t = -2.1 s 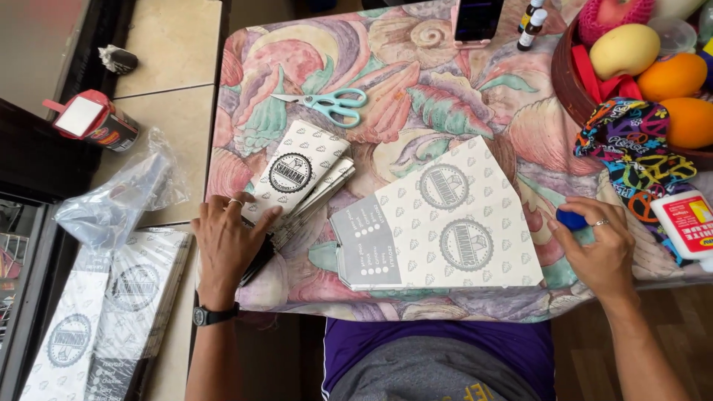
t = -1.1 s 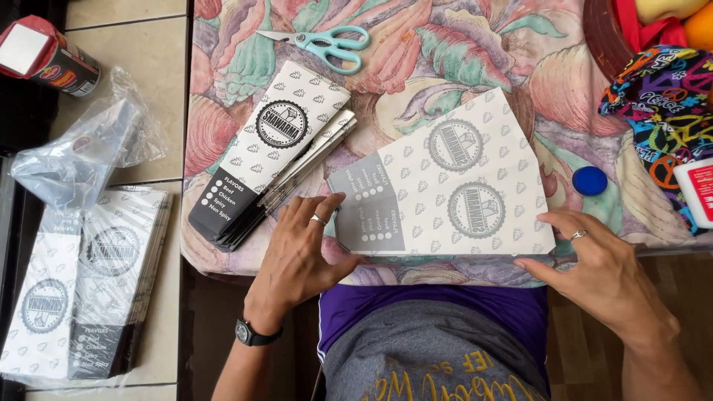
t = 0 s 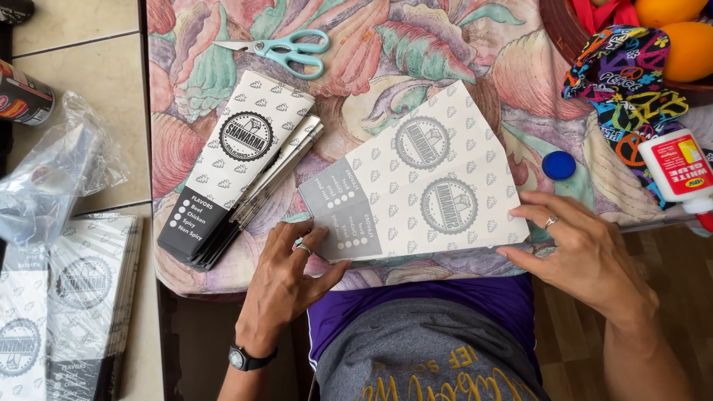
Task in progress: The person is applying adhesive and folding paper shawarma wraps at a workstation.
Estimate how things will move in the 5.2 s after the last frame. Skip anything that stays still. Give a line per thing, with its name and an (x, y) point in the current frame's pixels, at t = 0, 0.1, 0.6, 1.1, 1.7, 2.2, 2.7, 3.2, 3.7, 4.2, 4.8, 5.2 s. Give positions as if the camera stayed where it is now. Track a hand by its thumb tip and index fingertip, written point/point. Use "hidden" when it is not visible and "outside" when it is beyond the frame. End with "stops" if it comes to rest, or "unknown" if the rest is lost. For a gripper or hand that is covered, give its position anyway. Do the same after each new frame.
right hand: (506, 249)/(514, 213) (488, 248)/(507, 214) (438, 245)/(438, 236) (435, 246)/(437, 234) (439, 235)/(439, 235) (438, 239)/(438, 242) (437, 239)/(437, 241) (438, 239)/(438, 242) (433, 248)/(437, 242) (431, 245)/(437, 242) stops

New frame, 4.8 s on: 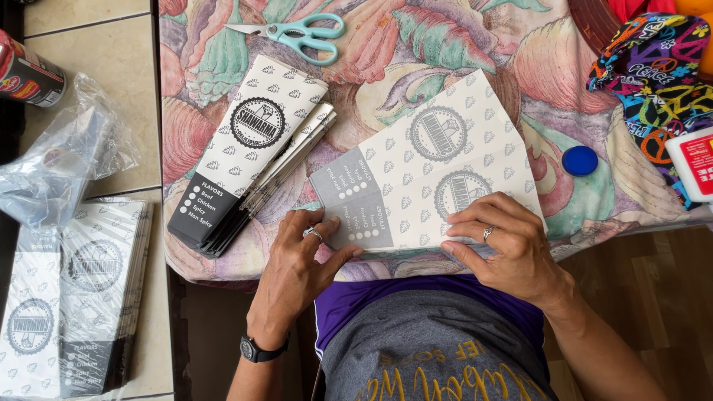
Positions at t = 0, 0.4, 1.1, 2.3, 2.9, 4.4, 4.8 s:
left hand: (359, 248)/(337, 224) (360, 248)/(337, 223) (358, 238)/(339, 225) (349, 242)/(348, 237) (343, 239)/(339, 239) (365, 274)/(375, 239) (363, 270)/(397, 237)
right hand: (445, 239)/(449, 235) (446, 235)/(450, 236) (438, 241)/(449, 234) (395, 239)/(399, 237) (396, 232)/(405, 232) (427, 226)/(437, 235) (433, 231)/(441, 228)

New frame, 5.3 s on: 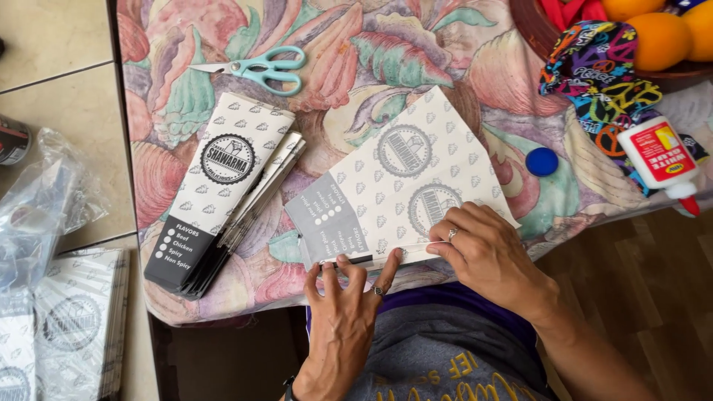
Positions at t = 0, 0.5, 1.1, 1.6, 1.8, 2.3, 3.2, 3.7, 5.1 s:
blue bottle cap: (541, 162) (541, 162) (541, 162) (541, 162) (541, 162) (435, 248) (429, 255) (432, 253) (406, 252)
left hand: (352, 286)/(398, 252) (344, 277)/(414, 246) (346, 277)/(415, 242) (342, 281)/(413, 244) (343, 280)/(412, 245) (351, 279)/(412, 244) (360, 278)/(413, 245) (360, 277)/(413, 246) (372, 268)/(355, 251)
right hand: (428, 241)/(440, 242) (442, 235)/(455, 237) (472, 233)/(483, 231) (504, 229)/(505, 221) (534, 186)/(538, 183) (429, 261)/(426, 236) (421, 266)/(421, 245) (426, 263)/(423, 241) (400, 273)/(398, 231)

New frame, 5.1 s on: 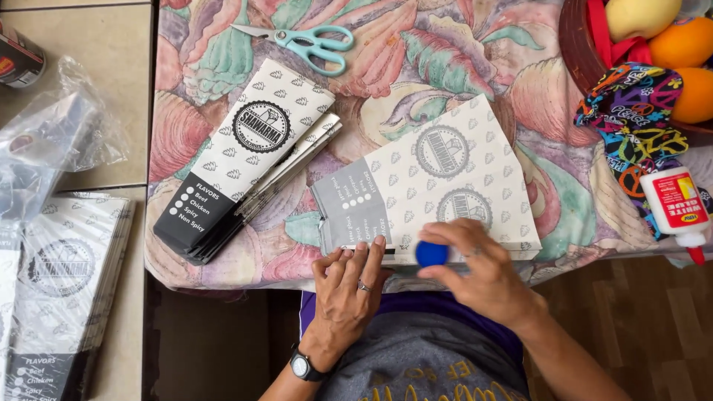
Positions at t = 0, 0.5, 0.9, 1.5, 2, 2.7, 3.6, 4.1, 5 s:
blue bottle cap: (431, 253) (378, 246) (352, 244) (317, 231) (287, 208) stops
printed shawarma wrapper sheet: (435, 189) (435, 190) (431, 189) (429, 190) (431, 191) (432, 192) (427, 184) (431, 191) (437, 216)
left hand: (389, 263)/(379, 243) (401, 271)/(384, 244) (365, 258)/(350, 242) (322, 242)/(314, 225) (350, 255)/(353, 244) (362, 246)/(371, 236) (414, 270)/(396, 232) (413, 268)/(395, 231) (368, 250)/(374, 236)
right hand: (418, 273)/(428, 231) (423, 265)/(429, 247) (430, 258)/(430, 249) (425, 262)/(427, 249) (424, 265)/(427, 247) (429, 242)/(433, 246) (415, 233)/(420, 239) (406, 134)/(403, 127) (409, 232)/(406, 227)

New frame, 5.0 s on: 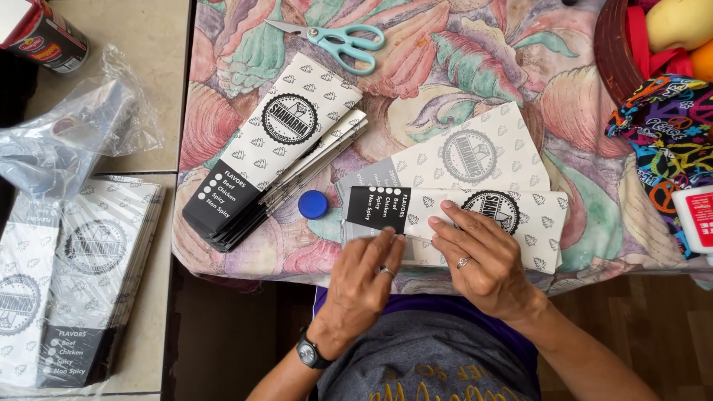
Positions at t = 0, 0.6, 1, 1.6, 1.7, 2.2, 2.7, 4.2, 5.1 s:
blue bottle cap: (313, 204) (313, 204) (313, 204) (313, 204) (313, 204) (313, 204) (313, 204) (335, 187) (364, 181)
printed shawarma wrapper sheet: (462, 221) (464, 217) (463, 209) (461, 209) (462, 208) (460, 212) (455, 213) (477, 208) (459, 222)
left hand: (390, 250)/(398, 237) (384, 230)/(393, 221) (377, 227)/(395, 218) (379, 225)/(398, 223) (377, 224)/(388, 239) (391, 238)/(399, 234) (449, 283)/(436, 226) (419, 269)/(447, 241) (405, 261)/(455, 228)
right hand: (433, 235)/(431, 230) (503, 250)/(499, 250) (522, 239)/(522, 241) (522, 232)/(522, 241) (522, 229)/(522, 239) (532, 247)/(526, 248) (502, 279)/(513, 250) (335, 206)/(328, 191) (362, 198)/(354, 186)

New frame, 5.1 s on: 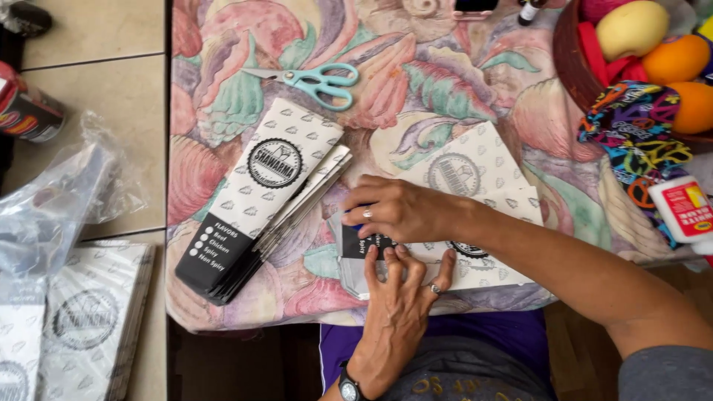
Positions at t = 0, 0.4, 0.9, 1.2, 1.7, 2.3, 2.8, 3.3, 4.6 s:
blue bottle cap: (356, 217) (581, 213) (535, 254) (577, 219) (570, 224) (566, 221) (419, 224) (494, 212) (571, 211)
printed shawarma wrapper sheet: (455, 245) (453, 238) (451, 238) (452, 238) (451, 241) (452, 239) (448, 248) (451, 240) (453, 230)
left hand: (407, 290)/(452, 252) (416, 288)/(453, 257) (410, 294)/(463, 265) (410, 295)/(462, 264) (412, 293)/(463, 267) (407, 292)/(462, 265) (405, 292)/(460, 264) (411, 295)/(463, 264) (403, 256)/(449, 251)
right hand: (356, 233)/(347, 223) (567, 226)/(573, 208) (520, 275)/(522, 253) (571, 223)/(572, 210) (527, 272)/(529, 274) (552, 224)/(556, 211) (416, 231)/(409, 222) (493, 226)/(490, 214) (556, 217)/(560, 203)

